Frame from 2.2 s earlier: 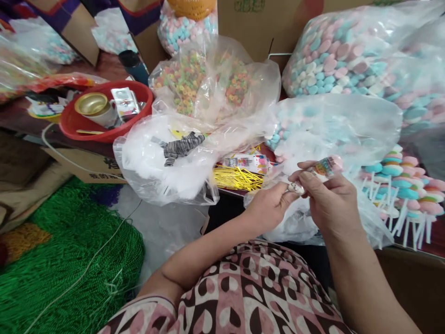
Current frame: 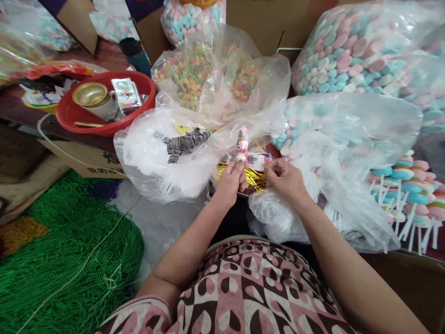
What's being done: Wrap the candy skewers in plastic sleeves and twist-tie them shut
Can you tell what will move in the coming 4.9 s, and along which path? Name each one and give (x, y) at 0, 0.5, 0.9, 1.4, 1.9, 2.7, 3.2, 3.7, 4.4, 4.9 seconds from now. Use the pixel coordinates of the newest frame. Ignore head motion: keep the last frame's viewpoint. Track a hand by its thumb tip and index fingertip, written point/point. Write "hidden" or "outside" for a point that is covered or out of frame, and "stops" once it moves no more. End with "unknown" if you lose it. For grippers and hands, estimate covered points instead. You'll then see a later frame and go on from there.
wrapped candy skewer: (242, 147) (241, 146) (259, 151) (270, 152) (278, 151) (293, 156) (290, 151) (287, 151) (284, 150) (291, 160)
gold twist tie: hidden hidden (266, 165) (266, 169) (273, 170) (284, 172) (278, 169) (279, 173) (289, 173) (291, 178)
left hand: (246, 157)/(246, 166) (245, 157)/(245, 167) (259, 164)/(255, 174) (264, 165)/(262, 177) unknown
right hand: (267, 168)/(266, 170) (260, 171)/(259, 178) (267, 168)/(268, 170) (270, 174)/(265, 173) (275, 174)/(273, 176) (282, 175)/(280, 180) (283, 171)/(280, 173) (283, 172)/(283, 178) (294, 174)/(289, 177) (294, 177)/(291, 181)

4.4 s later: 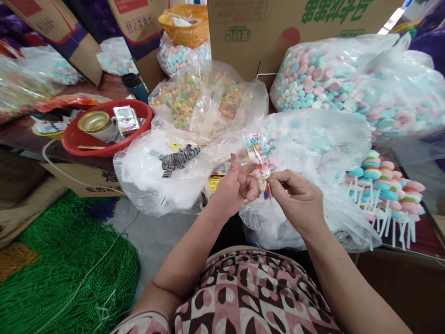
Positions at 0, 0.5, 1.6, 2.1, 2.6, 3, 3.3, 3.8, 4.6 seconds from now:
wrapped candy skewer: (259, 161) (266, 169) hidden hidden hidden hidden hidden hidden hidden
printed plastic sleeve: hidden hidden hidden hidden hidden hidden (263, 170) (306, 188) (312, 204)
left hand: (233, 153)/(272, 179) (261, 169)/(260, 196) (266, 193)/(271, 190) (244, 173)/(247, 172) (243, 165)/(241, 168) (244, 164)/(243, 166) (261, 165)/(260, 169) (306, 193)/(304, 184) (311, 197)/(288, 206)

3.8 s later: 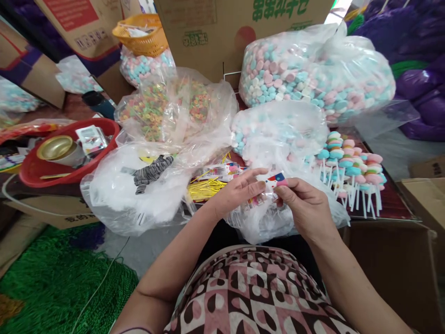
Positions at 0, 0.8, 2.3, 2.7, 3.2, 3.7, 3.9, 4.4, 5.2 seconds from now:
printed plastic sleeve: (272, 181) (281, 196) (262, 168) (257, 169) (263, 180) (266, 184) (266, 187) stops
pastel candy skewer: hidden hidden (346, 157) (377, 155) (309, 187) (308, 191) (308, 194) stops
left hand: (270, 186)/(272, 177) (277, 189)/(262, 201) (249, 174)/(250, 176) (249, 170)/(249, 174) (250, 175)/(253, 176) (253, 177)/(256, 180) (254, 177)/(257, 180) (253, 178)/(256, 179) (258, 181)/(259, 182)
right hand: (275, 186)/(276, 187) (295, 181)/(291, 204) (354, 163)/(349, 165) (384, 183)/(380, 181) (352, 209)/(347, 202) (357, 213)/(354, 205) (352, 214)/(351, 207) (355, 217)/(354, 208) (355, 220)/(349, 212)

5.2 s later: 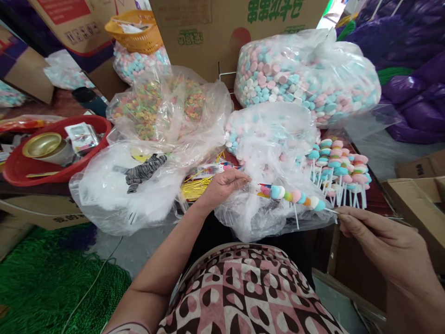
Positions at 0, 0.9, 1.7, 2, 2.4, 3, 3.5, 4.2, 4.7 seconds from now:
printed plastic sleeve: (259, 188) (259, 188) (256, 185) (258, 191) (259, 191) (262, 191) (268, 194) (258, 195) (261, 159)
pastel candy skewer: (298, 197) (299, 198) (294, 199) (293, 202) (289, 199) (288, 202) (287, 206) (279, 201) (267, 185)
left hand: (249, 181)/(251, 182) (248, 180)/(251, 181) (245, 177)/(248, 178) (248, 183)/(250, 183) (249, 183)/(252, 184) (251, 180)/(254, 178) (253, 186)/(261, 183) (264, 219)/(271, 122) (274, 150)/(282, 152)
right hand: (340, 218)/(335, 210) (337, 218)/(332, 210) (336, 217)/(328, 216) (332, 220)/(323, 218) (326, 218)/(323, 223) (322, 218)/(316, 217) (319, 218)/(317, 230) (297, 216)/(292, 222) (281, 208)/(272, 218)

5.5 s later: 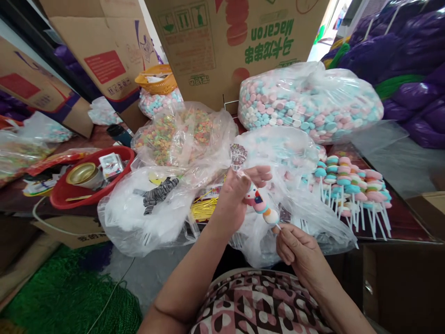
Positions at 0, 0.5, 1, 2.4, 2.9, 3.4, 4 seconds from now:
printed plastic sleeve: (245, 176) (243, 174) (232, 179) (234, 186) (231, 180) (235, 189) (243, 187)
pastel candy skewer: (261, 203) (259, 200) (253, 204) (246, 194) (241, 190) (242, 196) (246, 189)
left hand: (248, 174)/(255, 169) (256, 180)/(260, 182) (229, 167)/(239, 173) (243, 183)/(248, 170) (252, 182)/(255, 185) (249, 180)/(250, 182) (260, 191)/(266, 188)
right hand: (281, 228)/(276, 234) (279, 224)/(274, 233) (276, 232)/(271, 241) (274, 228)/(268, 223) (268, 227)/(260, 223) (269, 231)/(263, 228) (262, 228)/(256, 223)

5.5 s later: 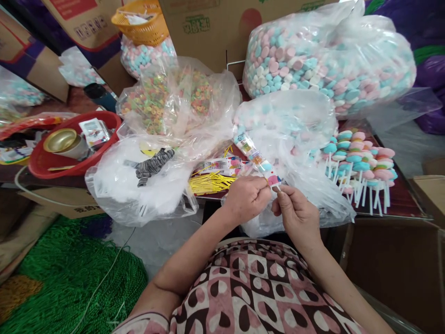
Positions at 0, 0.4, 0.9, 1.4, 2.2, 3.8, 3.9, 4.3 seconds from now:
printed plastic sleeve: (256, 160) (260, 161) (250, 162) (242, 157) (273, 169) hidden (228, 155) (237, 158)
pastel candy skewer: (258, 162) (262, 162) (251, 164) (243, 159) (271, 171) hidden (228, 156) (236, 159)
left hand: (269, 187)/(259, 198) (261, 180)/(262, 189) (271, 167)/(271, 168) (263, 175)/(265, 187) (263, 190)/(265, 204) unknown
right hand: (277, 192)/(272, 190) (279, 193)/(272, 189) (269, 198)/(262, 195) (284, 191)/(275, 192) (256, 179)/(261, 167) (234, 177)/(232, 180) (234, 177)/(233, 180) (233, 179)/(239, 183)

